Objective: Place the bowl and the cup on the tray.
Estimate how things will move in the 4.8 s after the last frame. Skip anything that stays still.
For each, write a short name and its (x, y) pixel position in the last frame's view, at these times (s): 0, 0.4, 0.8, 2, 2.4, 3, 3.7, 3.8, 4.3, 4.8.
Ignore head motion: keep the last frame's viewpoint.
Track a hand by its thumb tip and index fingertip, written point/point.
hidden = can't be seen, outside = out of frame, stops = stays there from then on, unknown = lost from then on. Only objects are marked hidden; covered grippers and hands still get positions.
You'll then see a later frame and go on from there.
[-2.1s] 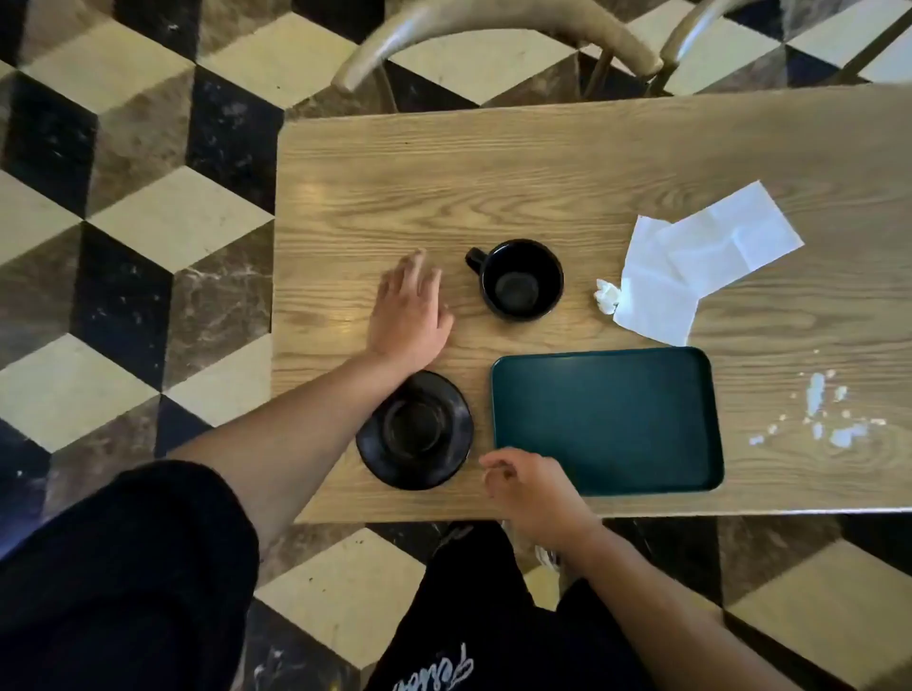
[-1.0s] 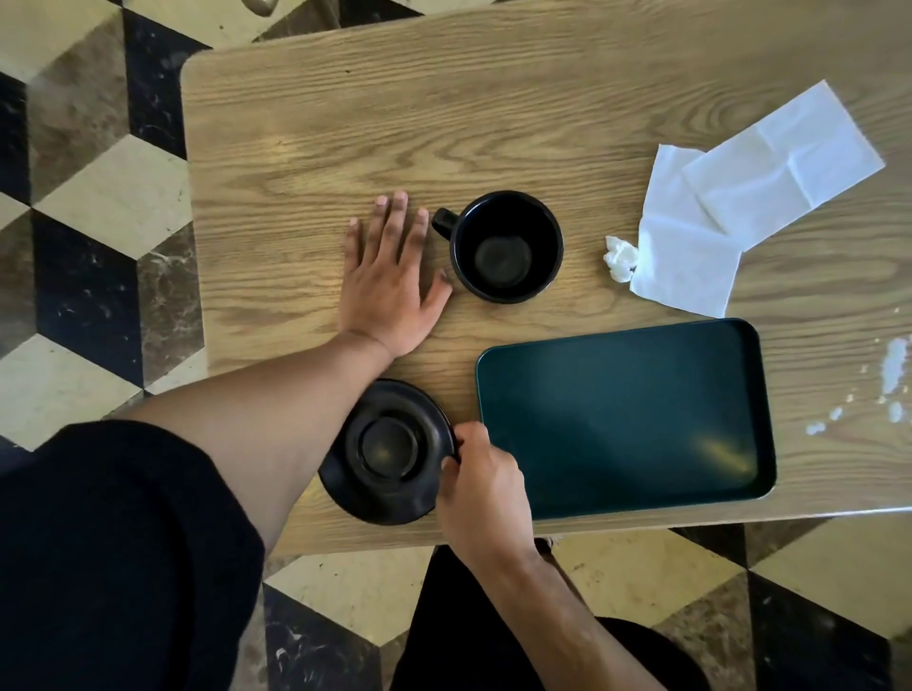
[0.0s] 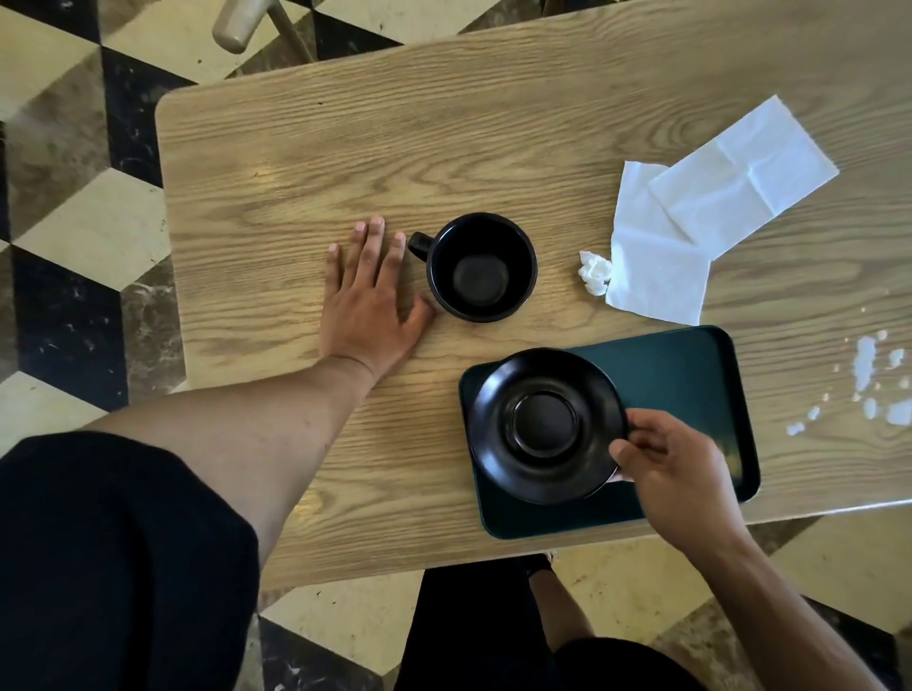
black saucer-like bowl: (546, 425) (545, 425) (531, 424) (539, 469) stops
black cup: (482, 268) (482, 268) (482, 268) (482, 268) (482, 268) (471, 266) (534, 272) (560, 286) (647, 367) (644, 384)
right hand: (615, 447)/(609, 423) (613, 447)/(609, 423) (602, 440)/(590, 423) (608, 487)/(602, 475) (586, 368)/(592, 343) (511, 288)/(496, 237) (576, 303)/(554, 256) (606, 323)/(585, 271) (685, 396)/(675, 336) (681, 407)/(666, 351)

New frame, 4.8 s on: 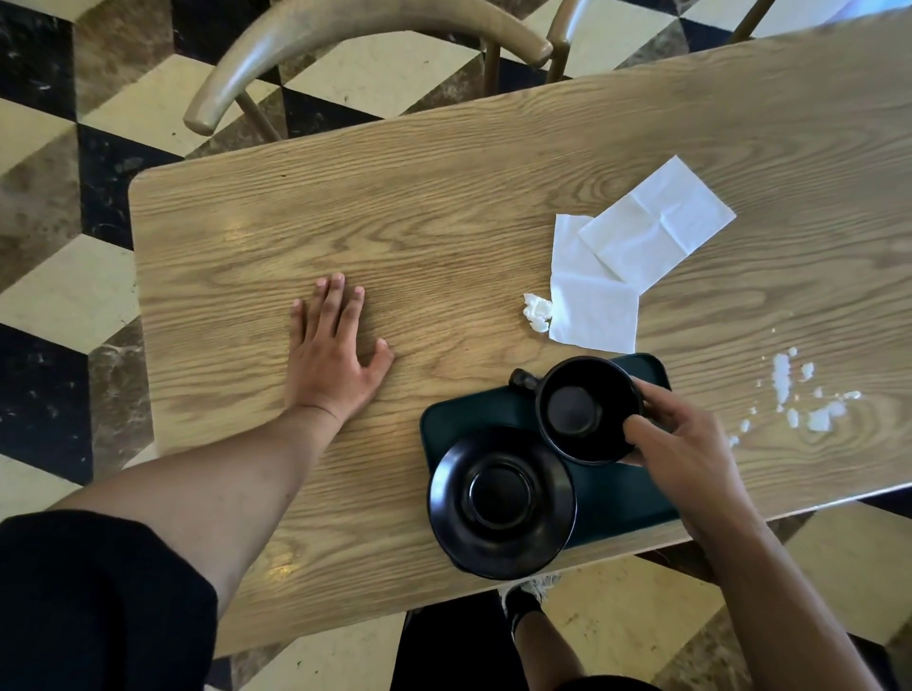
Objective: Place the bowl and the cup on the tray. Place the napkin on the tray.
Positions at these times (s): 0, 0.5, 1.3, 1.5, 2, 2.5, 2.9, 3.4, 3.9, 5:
white paper napkin: (657, 224) (657, 224) (657, 224) (657, 224) (657, 224) (657, 224) (658, 224) (663, 230) (682, 253) (669, 477)
left hand: (379, 338)/(349, 289) (380, 337)/(350, 288) (377, 338)/(349, 289) (381, 337)/(351, 289) (486, 300)/(460, 245) (497, 302)/(476, 248) stops
right hand: (625, 429)/(603, 379) (630, 417)/(614, 386) (623, 383)/(604, 380) (647, 376)/(618, 398) (690, 299)/(680, 291) (680, 238)/(683, 223) (678, 240)/(674, 241) (699, 235)/(696, 241) (718, 243)/(717, 249) (660, 457)/(660, 446)

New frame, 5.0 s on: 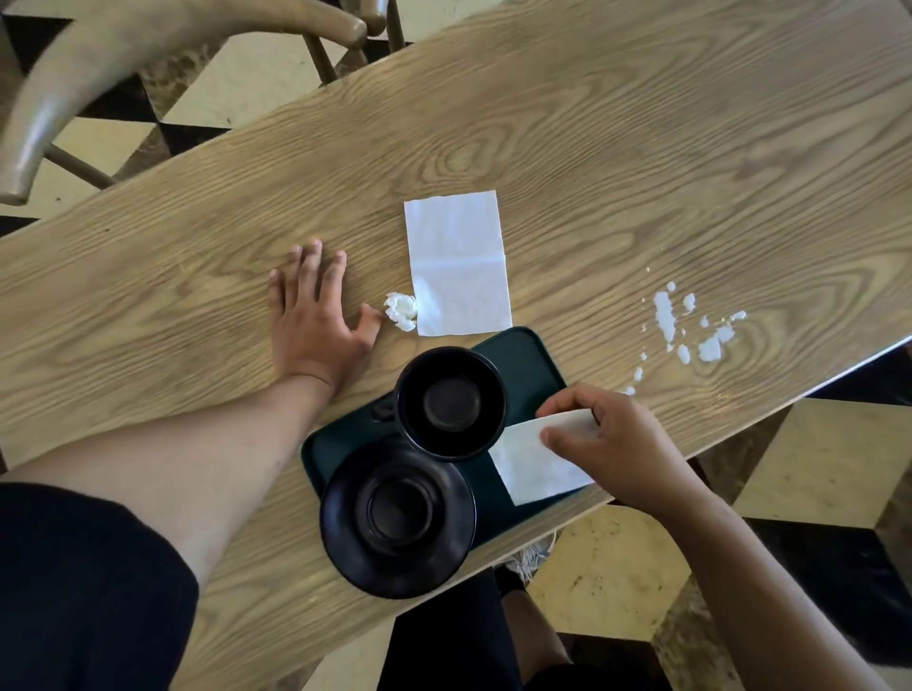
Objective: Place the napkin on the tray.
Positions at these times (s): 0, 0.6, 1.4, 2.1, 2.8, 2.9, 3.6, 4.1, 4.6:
white paper napkin: (457, 264) (457, 264) (457, 264) (456, 265) (469, 254) (471, 229) (518, 263) (591, 392) (578, 429)
right hand: (546, 432)/(541, 422) (578, 444)/(569, 421) (572, 411)/(567, 397) (475, 265)/(471, 253) (508, 232)/(505, 234) (511, 217)/(511, 217) (537, 256)/(530, 247) (600, 382)/(599, 374) (605, 407)/(594, 405)

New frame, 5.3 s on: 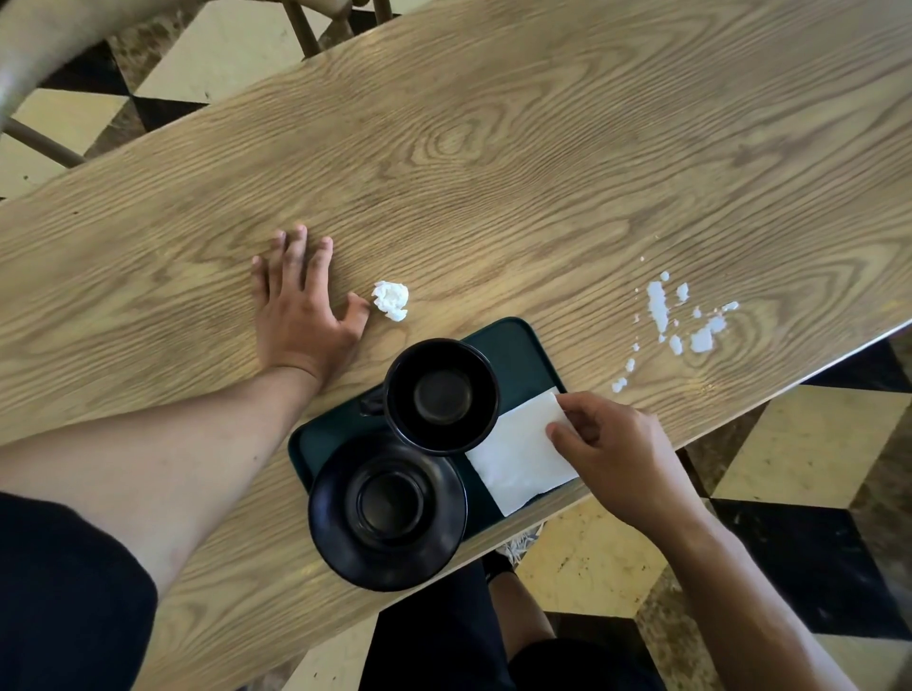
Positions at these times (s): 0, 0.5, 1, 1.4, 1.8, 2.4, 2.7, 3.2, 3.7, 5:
crumpled white tissue ball: (390, 299) (390, 299) (390, 299) (390, 299) (390, 299) (406, 301) (499, 308) (518, 370) stops
right hand: (556, 421)/(551, 403) (569, 429)/(565, 412) (525, 456)/(534, 422) (526, 448)/(537, 424) (451, 284)/(451, 274) (406, 302)/(410, 286) (495, 319)/(515, 297) (508, 384)/(538, 372) (552, 398)/(551, 379) (558, 407)/(559, 399)

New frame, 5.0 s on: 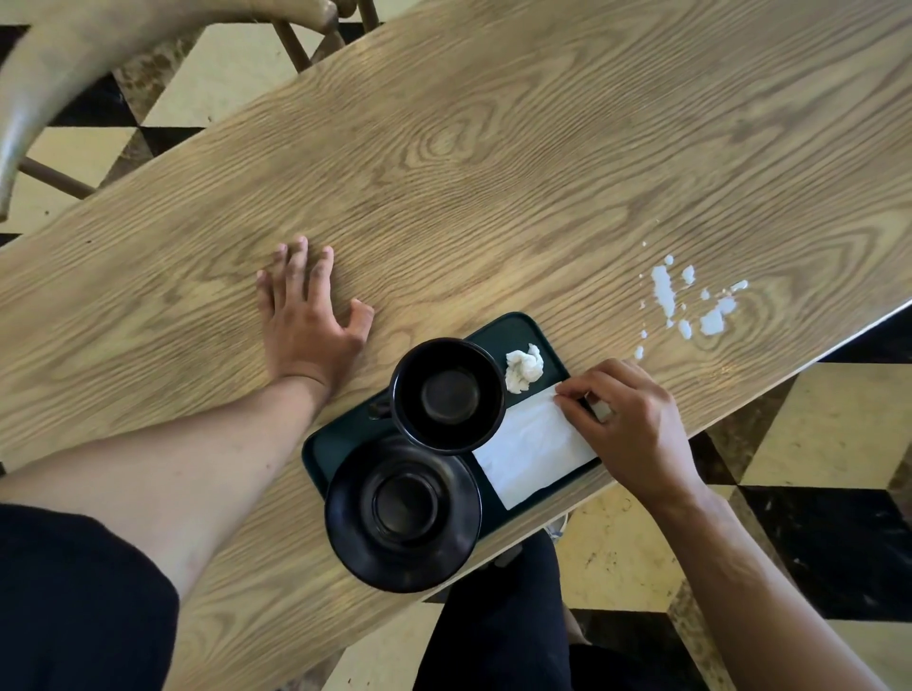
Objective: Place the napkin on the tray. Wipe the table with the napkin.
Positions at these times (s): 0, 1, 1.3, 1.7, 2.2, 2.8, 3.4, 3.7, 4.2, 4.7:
white paper napkin: (533, 446) (540, 443) (548, 445) (600, 414) (695, 302) (745, 185) (684, 178) (638, 250) (672, 226) (684, 230)
left hand: (351, 302)/(317, 251) (349, 304)/(315, 251) (350, 305)/(316, 253) (351, 305)/(316, 253) (431, 231)/(409, 192) (577, 233)/(565, 172) stops
right hand: (567, 399)/(567, 391) (584, 408)/(587, 407) (607, 426)/(613, 417) (652, 377)/(661, 374) (726, 273)/(746, 258) (770, 188)/(786, 153) (683, 181)/(677, 172) (645, 257)/(633, 252) (680, 232)/(668, 225) (703, 228)/(688, 224)

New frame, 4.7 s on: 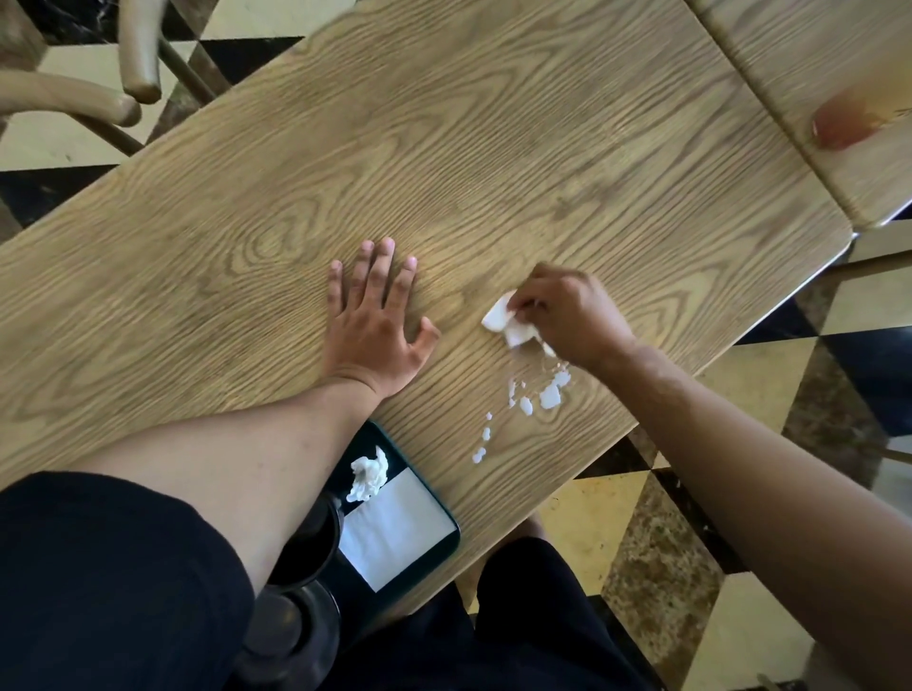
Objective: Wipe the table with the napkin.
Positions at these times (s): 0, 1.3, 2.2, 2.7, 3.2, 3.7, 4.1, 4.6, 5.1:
white paper napkin: (512, 319) (511, 365) (534, 361) (509, 380) (462, 469) (481, 469) (547, 322) (584, 347) (510, 389)
right hand: (537, 307)/(523, 304) (530, 358)/(510, 356) (539, 362)/(531, 350) (525, 370)/(504, 374) (487, 456)/(472, 449) (503, 458)/(474, 476) (567, 322)/(555, 316) (600, 337)/(585, 331) (520, 376)/(510, 370)

